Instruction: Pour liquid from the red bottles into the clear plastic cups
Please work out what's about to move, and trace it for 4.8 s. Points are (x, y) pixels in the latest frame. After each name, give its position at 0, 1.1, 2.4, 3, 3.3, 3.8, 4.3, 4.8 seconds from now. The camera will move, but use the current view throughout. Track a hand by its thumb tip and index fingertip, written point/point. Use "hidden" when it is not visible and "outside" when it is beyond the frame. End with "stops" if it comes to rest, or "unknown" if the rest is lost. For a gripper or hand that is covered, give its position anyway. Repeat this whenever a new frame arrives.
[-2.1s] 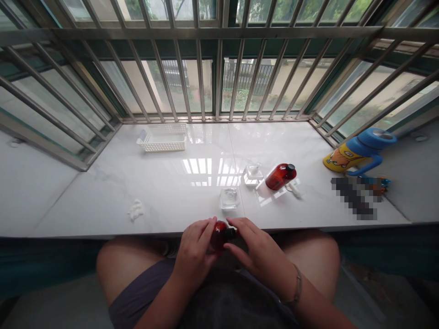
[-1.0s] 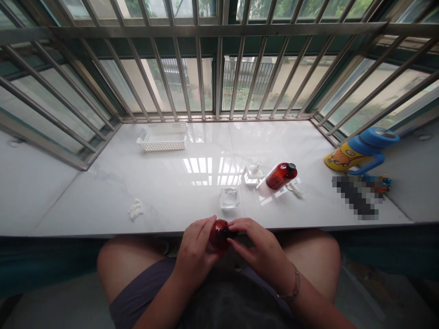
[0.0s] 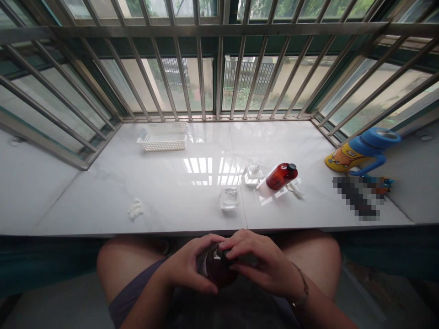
red translucent bottle: (217, 265) (204, 229) (202, 225) (202, 225) (203, 217) (206, 212) stops
black bottle cap: (226, 255) (267, 195) stops
left hand: (217, 301)/(228, 245) (211, 247)/(202, 213) (209, 235)/(198, 210) (211, 233)/(199, 210) (213, 223)/(198, 200) (217, 219)/(203, 200) stops
right hand: (235, 269)/(228, 260) (269, 193)/(270, 194) (229, 217)/(241, 198) (225, 216)/(232, 189) (223, 213)/(231, 190) stops

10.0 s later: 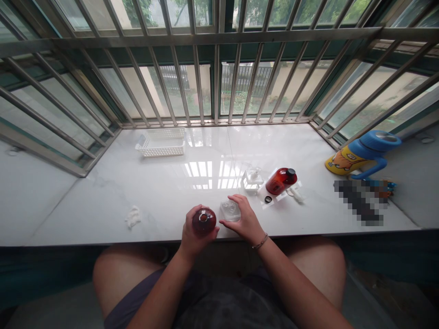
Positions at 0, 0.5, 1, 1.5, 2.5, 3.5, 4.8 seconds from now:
red translucent bottle: (204, 221) (205, 220) (201, 219) (207, 218) (216, 226) stops
clear square plastic cup: (230, 211) (231, 212) (231, 212) (237, 217) (242, 220) stops
left hand: (216, 227)/(199, 207) (215, 227)/(200, 206) (210, 227)/(197, 205) (215, 228)/(206, 203) (220, 239)/(217, 211) (221, 241)/(218, 215) (225, 244)/(218, 216)

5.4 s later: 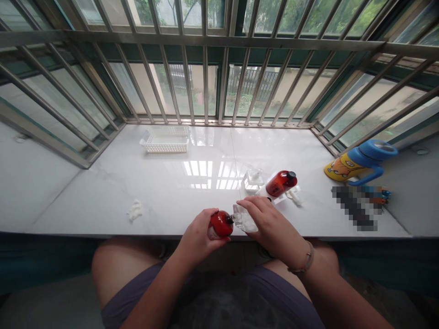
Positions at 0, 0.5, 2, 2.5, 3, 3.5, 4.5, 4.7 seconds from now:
right hand: (255, 225)/(236, 205) (256, 224)/(236, 204) (259, 225)/(237, 204) (259, 223)/(236, 203) (257, 223)/(235, 203) (256, 221)/(235, 201) (255, 216)/(235, 203) (255, 216)/(236, 202)

